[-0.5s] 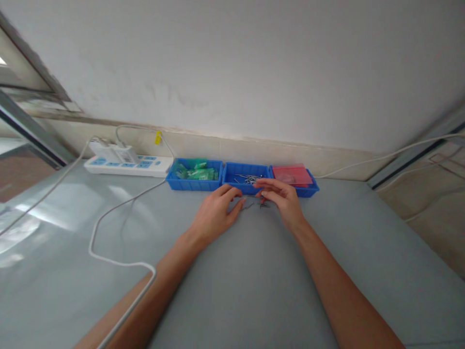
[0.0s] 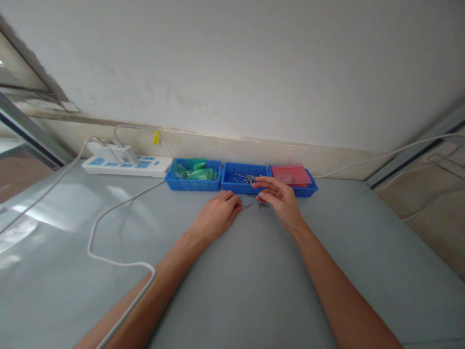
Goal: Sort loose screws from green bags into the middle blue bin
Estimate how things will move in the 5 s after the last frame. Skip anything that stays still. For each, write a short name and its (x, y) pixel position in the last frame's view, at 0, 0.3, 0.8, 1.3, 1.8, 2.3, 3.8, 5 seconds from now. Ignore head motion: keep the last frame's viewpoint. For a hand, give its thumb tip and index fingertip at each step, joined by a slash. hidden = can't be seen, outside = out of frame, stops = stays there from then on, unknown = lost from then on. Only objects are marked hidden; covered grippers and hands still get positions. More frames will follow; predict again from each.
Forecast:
handful of loose metal screws: (246, 206) (246, 203) (248, 204) (243, 203) (239, 202) (234, 201) (242, 206) (244, 200)
left hand: (241, 207)/(240, 210) (242, 201)/(243, 202) (248, 202)/(245, 202) (253, 213)/(256, 204) (238, 211)/(251, 210) (243, 200)/(248, 199) (251, 206)/(250, 212) (241, 208)/(245, 204)
right hand: (259, 194)/(256, 181) (254, 202)/(248, 193) (252, 205)/(247, 200) (260, 193)/(255, 180) (258, 193)/(259, 171) (257, 196)/(253, 188) (259, 199)/(252, 193) (254, 206)/(245, 204)

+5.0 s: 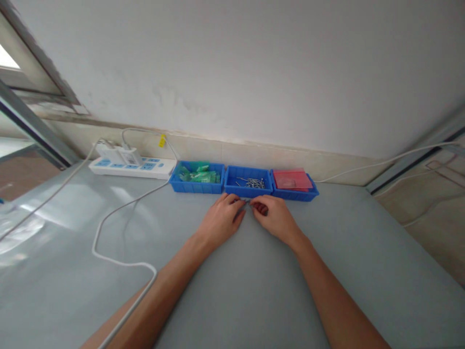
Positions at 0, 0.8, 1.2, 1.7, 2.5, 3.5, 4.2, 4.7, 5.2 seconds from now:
left hand: (243, 211)/(247, 207) (242, 210)/(246, 206) (249, 208)/(256, 196) (248, 207)/(250, 205) (232, 204)/(233, 206) (248, 208)/(247, 203) (241, 209)/(246, 210) (241, 205)/(246, 203) (249, 209)/(251, 203)
right hand: (255, 210)/(247, 207) (262, 211)/(257, 203) (258, 205)/(266, 191) (254, 205)/(254, 206) (259, 201)/(256, 187) (259, 203)/(256, 201) (263, 199)/(261, 177) (262, 199)/(259, 191) (259, 203)/(256, 201)

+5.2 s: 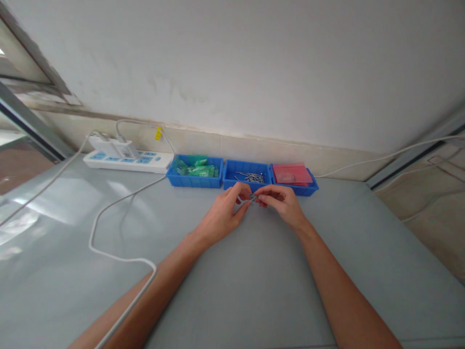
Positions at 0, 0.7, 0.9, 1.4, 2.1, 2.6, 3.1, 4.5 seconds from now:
left hand: (248, 203)/(250, 197) (247, 209)/(251, 203) (243, 207)/(247, 206) (243, 205)/(244, 207) (248, 202)/(251, 202) (248, 203)/(251, 201) (245, 207)/(250, 208) (246, 201)/(249, 198)
right hand: (258, 197)/(255, 195) (263, 191)/(260, 177) (262, 191)/(259, 175) (264, 190)/(261, 180) (254, 201)/(251, 199) (256, 198)/(253, 199) (263, 189)/(263, 171) (252, 202)/(249, 198)

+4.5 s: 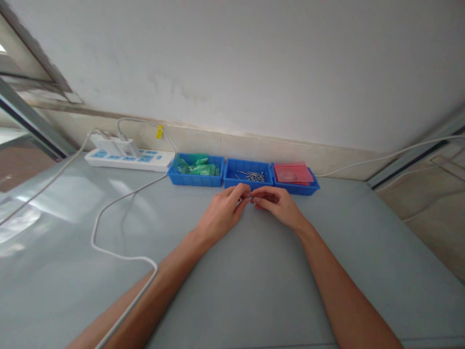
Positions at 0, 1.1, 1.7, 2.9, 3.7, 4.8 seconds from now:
handful of loose metal screws: (247, 199) (253, 196) (253, 196) (253, 196) (249, 198) (257, 198)
left hand: (247, 200)/(250, 197) (238, 201)/(245, 202) (242, 199)/(252, 193) (245, 191)/(244, 187) (241, 201)/(242, 204) (253, 212)/(255, 204)
right hand: (253, 201)/(250, 197) (265, 188)/(264, 172) (264, 187)/(262, 180) (257, 197)/(251, 192) (257, 199)/(252, 197) (265, 191)/(263, 171)

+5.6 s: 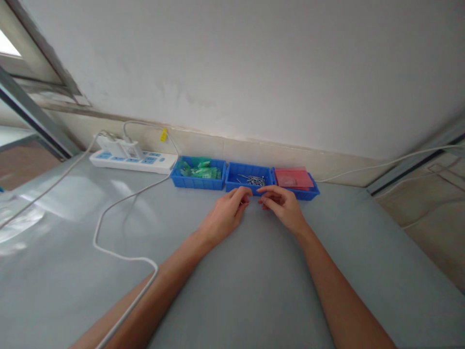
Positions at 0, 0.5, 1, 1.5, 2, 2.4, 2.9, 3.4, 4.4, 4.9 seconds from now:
left hand: (246, 203)/(253, 197) (249, 206)/(254, 191) (248, 204)/(251, 188) (248, 207)/(253, 201) (246, 206)/(248, 203) (223, 204)/(223, 207) (226, 208)/(223, 211) (231, 202)/(236, 195) (231, 193)/(235, 187) (211, 192)/(213, 185)
right hand: (261, 200)/(258, 193) (255, 209)/(250, 204) (259, 203)/(256, 197) (265, 195)/(264, 176) (269, 191)/(267, 188) (261, 204)/(277, 212) (256, 206)/(269, 214) (257, 203)/(255, 188) stops

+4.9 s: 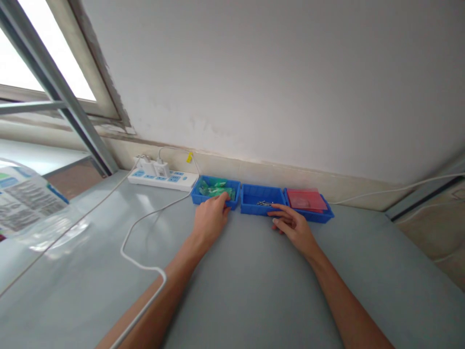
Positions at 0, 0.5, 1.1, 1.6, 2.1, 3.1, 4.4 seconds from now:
left hand: (227, 210)/(230, 203) (230, 212)/(230, 212) (236, 206)/(234, 201) (237, 207)/(236, 203) (286, 217)/(291, 208) (310, 220)/(317, 212) (249, 208)/(251, 187)
right hand: (274, 221)/(271, 207) (273, 223)/(271, 208) (273, 221)/(271, 206) (278, 217)/(275, 205) (330, 207)/(328, 204) (339, 206)/(334, 202) (318, 204)/(320, 197)

